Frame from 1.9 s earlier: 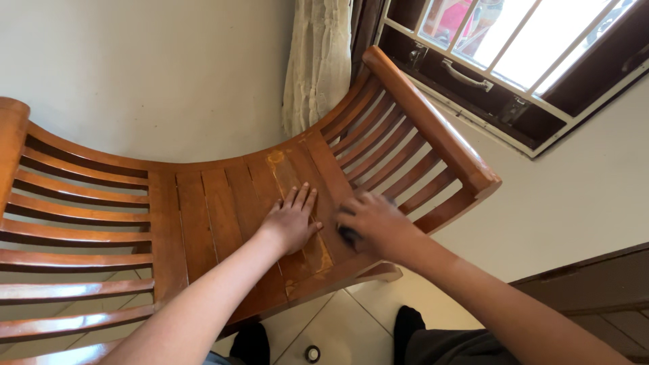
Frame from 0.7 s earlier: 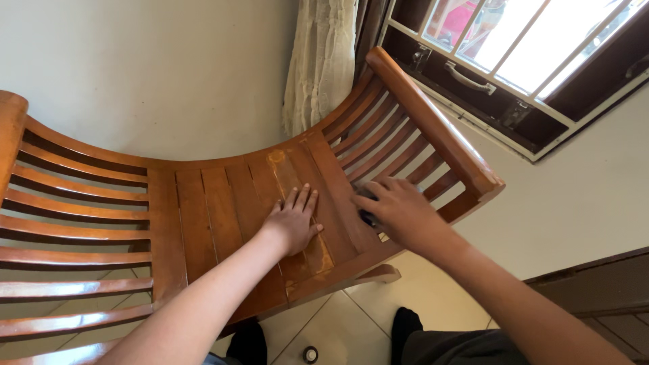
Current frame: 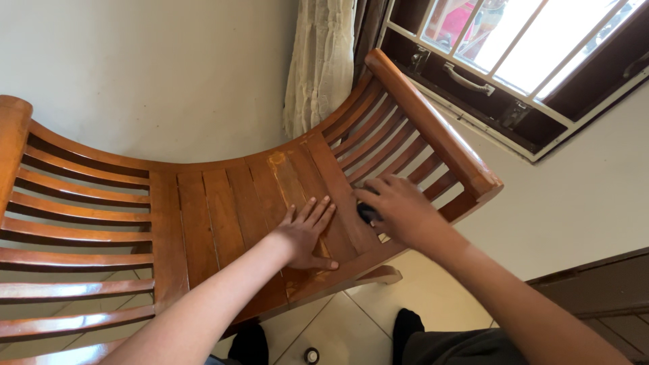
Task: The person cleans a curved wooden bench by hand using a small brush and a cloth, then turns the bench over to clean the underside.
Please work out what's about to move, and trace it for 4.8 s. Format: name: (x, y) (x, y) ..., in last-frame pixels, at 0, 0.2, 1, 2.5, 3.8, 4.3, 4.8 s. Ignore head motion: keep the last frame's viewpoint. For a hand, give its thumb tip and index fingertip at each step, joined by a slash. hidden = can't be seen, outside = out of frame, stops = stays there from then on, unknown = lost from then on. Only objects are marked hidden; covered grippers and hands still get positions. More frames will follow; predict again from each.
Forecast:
dark cloth with yellow stripe: (368, 212) (356, 235) (357, 264) (379, 239) (368, 257) (357, 224) (383, 214)
right hand: (375, 225)/(354, 195) (365, 247)/(340, 219) (370, 277)/(336, 248) (388, 249)/(363, 225) (380, 268)/(349, 245) (364, 235)/(340, 207) (388, 220)/(369, 198)

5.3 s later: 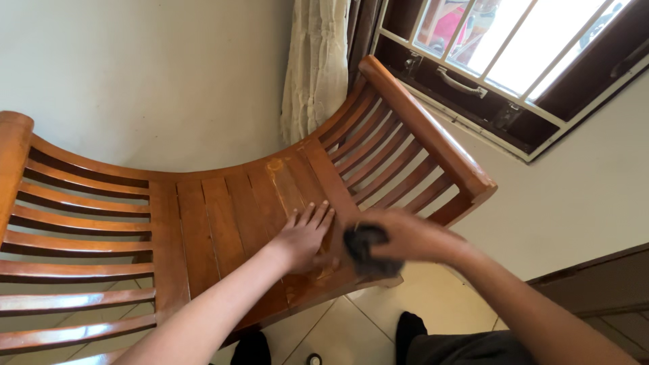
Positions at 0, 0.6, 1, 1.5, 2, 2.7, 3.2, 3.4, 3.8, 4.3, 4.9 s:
dark cloth with yellow stripe: (370, 250) (361, 218) (352, 200) (351, 179) (369, 207) (370, 199) (332, 216) (367, 211) (338, 214) (362, 202) (398, 240)
left hand: (338, 263)/(329, 209) (340, 199)/(354, 213) (340, 192)/(344, 203) (322, 206)/(317, 195) (311, 226)/(309, 195) (310, 228)/(308, 196) (310, 228)/(308, 196) (310, 227)/(308, 196) (309, 227)/(306, 196) (312, 228)/(309, 197) (326, 247)/(330, 207)
right hand: (373, 250)/(348, 227) (371, 226)/(349, 190) (345, 231)/(346, 170) (374, 186)/(344, 157) (387, 207)/(354, 190) (383, 195)/(356, 181) (351, 212)/(319, 199) (383, 214)/(351, 195) (359, 213)/(323, 197) (384, 207)/(351, 188) (414, 235)/(382, 225)

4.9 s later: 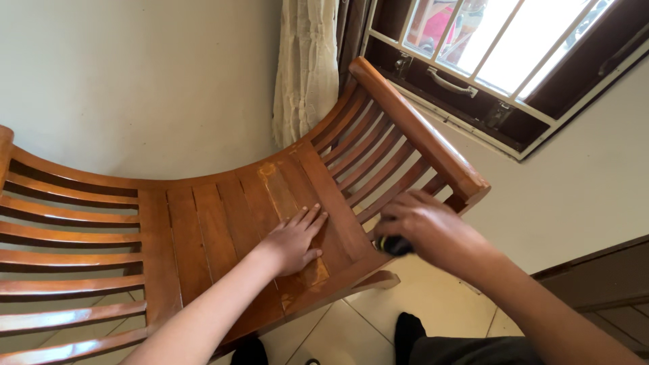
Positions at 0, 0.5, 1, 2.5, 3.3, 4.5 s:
dark cloth with yellow stripe: (394, 244) (341, 230) (398, 255) (383, 200) (373, 266) (347, 255)
left hand: (321, 252)/(324, 211) (321, 253)/(318, 208) (320, 252)/(319, 210) (320, 252)/(318, 210) (321, 251)/(310, 208) (321, 254)/(309, 209)
right hand: (410, 239)/(377, 230) (363, 233)/(327, 212) (404, 254)/(372, 243) (400, 201)/(372, 188) (392, 267)/(356, 261) (368, 254)/(335, 244)

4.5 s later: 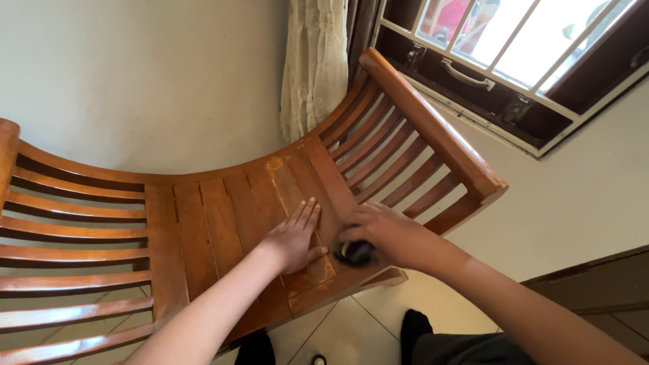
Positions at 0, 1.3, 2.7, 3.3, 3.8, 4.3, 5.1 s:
dark cloth with yellow stripe: (355, 252) (345, 222) (350, 197) (396, 251) (379, 203) (344, 225) (367, 196)
right hand: (376, 252)/(342, 241) (365, 220)/(332, 206) (369, 200)/(340, 182) (413, 249)/(376, 241) (397, 202)/(369, 187) (364, 223)/(329, 209) (387, 201)/(358, 183)

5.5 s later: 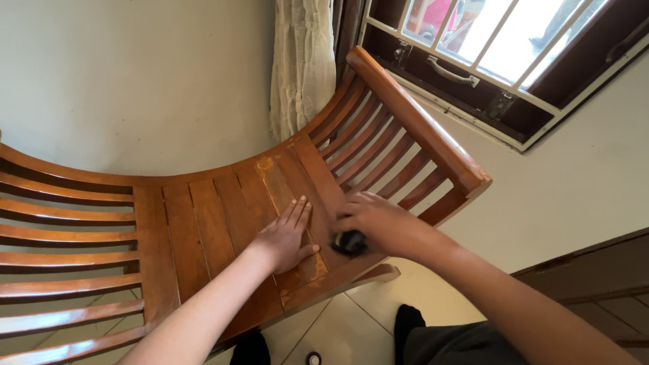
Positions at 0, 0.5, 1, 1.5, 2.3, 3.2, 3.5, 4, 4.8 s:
dark cloth with yellow stripe: (350, 241) (351, 193) (377, 228) (337, 195) (310, 146) (295, 163) (246, 165) (281, 146) (200, 222)
left hand: (320, 247)/(306, 202) (319, 246)/(307, 202) (320, 223)/(310, 197) (312, 204)/(297, 171) (309, 203)/(284, 176) (216, 233)/(201, 200) (214, 234)/(199, 202) (211, 238)/(192, 207) (134, 255)/(118, 223)
right hand: (370, 239)/(335, 229) (365, 199)/(339, 180) (397, 221)/(360, 215) (353, 201)/(323, 186) (325, 156)/(303, 129) (312, 164)/(286, 148) (267, 172)/(243, 150) (300, 143)/(275, 131) (225, 221)/(178, 206)

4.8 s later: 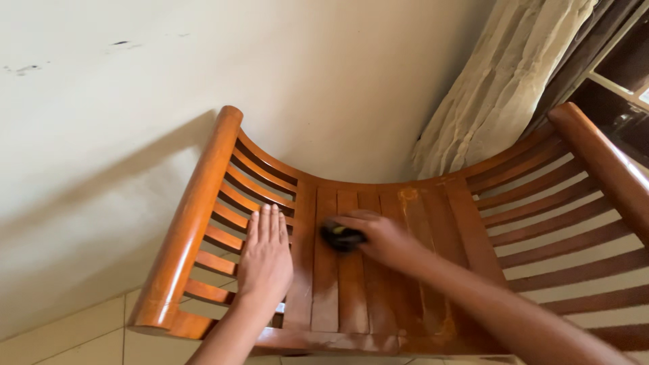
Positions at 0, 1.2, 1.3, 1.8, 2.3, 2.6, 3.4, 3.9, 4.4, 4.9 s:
dark cloth with yellow stripe: (342, 236) (375, 210) (346, 214) (379, 287) (304, 325) outside (373, 342) (375, 298) (367, 293) (351, 345)
left hand: (280, 241)/(278, 208) (290, 255)/(284, 220) (292, 252)/(287, 217) (298, 288)/(280, 244) (259, 307)/(280, 251) (267, 359)/(272, 258) (313, 352)/(309, 263) (333, 304)/(331, 266) (307, 308)/(322, 268) (301, 317)/(306, 282)
right hand: (361, 245)/(331, 215) (389, 223)/(379, 194) (361, 224)/(347, 196) (404, 304)/(373, 268) (323, 347)/(299, 308) outside (395, 344)/(352, 326) (399, 314)/(364, 277) (389, 309)/(361, 270) (370, 352)/(347, 320)

